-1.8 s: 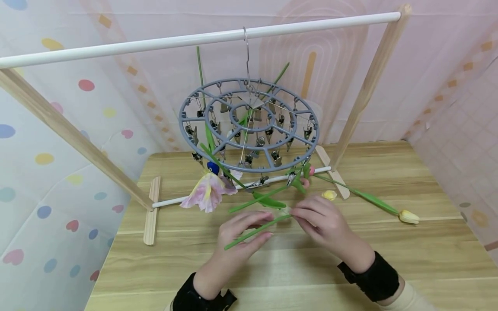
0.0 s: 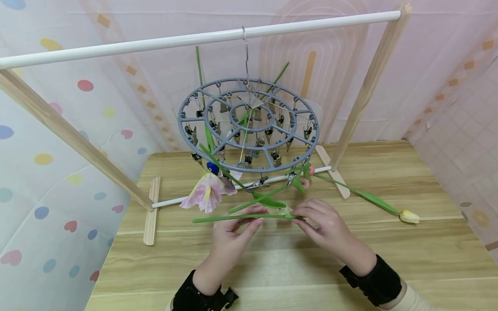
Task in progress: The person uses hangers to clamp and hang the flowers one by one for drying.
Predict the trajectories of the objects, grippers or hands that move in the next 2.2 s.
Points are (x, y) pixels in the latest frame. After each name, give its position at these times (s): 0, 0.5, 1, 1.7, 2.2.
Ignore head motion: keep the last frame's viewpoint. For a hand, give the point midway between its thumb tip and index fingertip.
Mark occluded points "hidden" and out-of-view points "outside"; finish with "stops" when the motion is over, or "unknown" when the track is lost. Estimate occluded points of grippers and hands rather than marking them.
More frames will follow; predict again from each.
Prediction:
right hand: (280, 217) (278, 217) (315, 152) (299, 131) (300, 139)

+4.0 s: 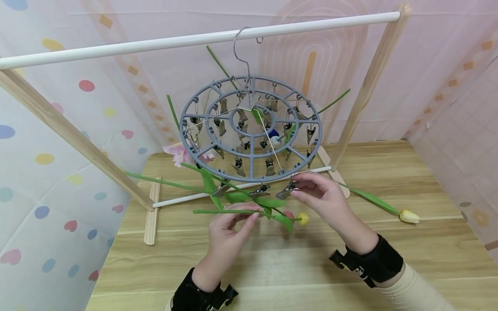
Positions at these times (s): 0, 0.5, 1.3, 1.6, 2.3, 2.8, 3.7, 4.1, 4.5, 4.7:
small yellow tulip with green stem: (258, 213) (259, 199) (257, 195) (258, 193) (260, 194) (261, 194) (261, 196) (258, 197) (256, 201) (261, 186)
left hand: (246, 212) (249, 198) (247, 193) (247, 192) (250, 192) (250, 192) (250, 193) (244, 197) (227, 201) (200, 203)

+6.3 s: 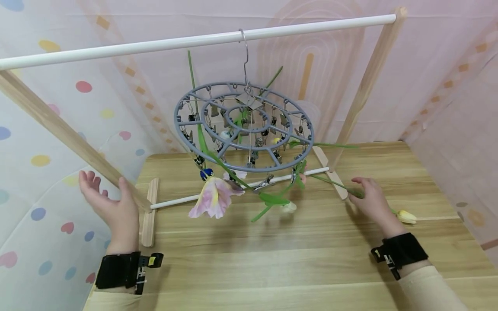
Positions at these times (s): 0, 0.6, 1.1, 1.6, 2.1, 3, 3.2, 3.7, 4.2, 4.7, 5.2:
pale yellow tulip with long leaf: (360, 194) (366, 199) (360, 202) (365, 195) (370, 188) (371, 176) (370, 176) (361, 177) (352, 180) (317, 191) (278, 195)

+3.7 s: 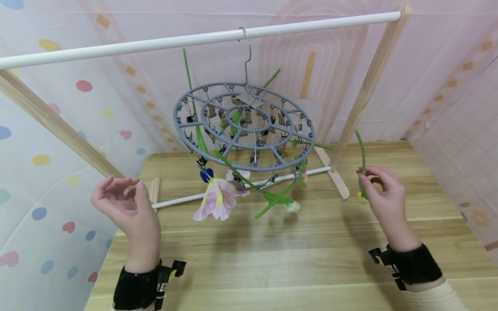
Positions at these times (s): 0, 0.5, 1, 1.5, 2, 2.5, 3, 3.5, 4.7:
pale yellow tulip with long leaf: (363, 173) (357, 175) (326, 187) (288, 193) (273, 205) (270, 204) (263, 204) (259, 209) (247, 207)
left hand: (116, 180) (177, 195) (207, 198) (223, 201) (227, 207) (227, 205) (220, 199) (242, 206) (224, 202)
right hand: (348, 173) (341, 176) (311, 189) (283, 197) (272, 201) (272, 203) (275, 206) (272, 209) (313, 120)

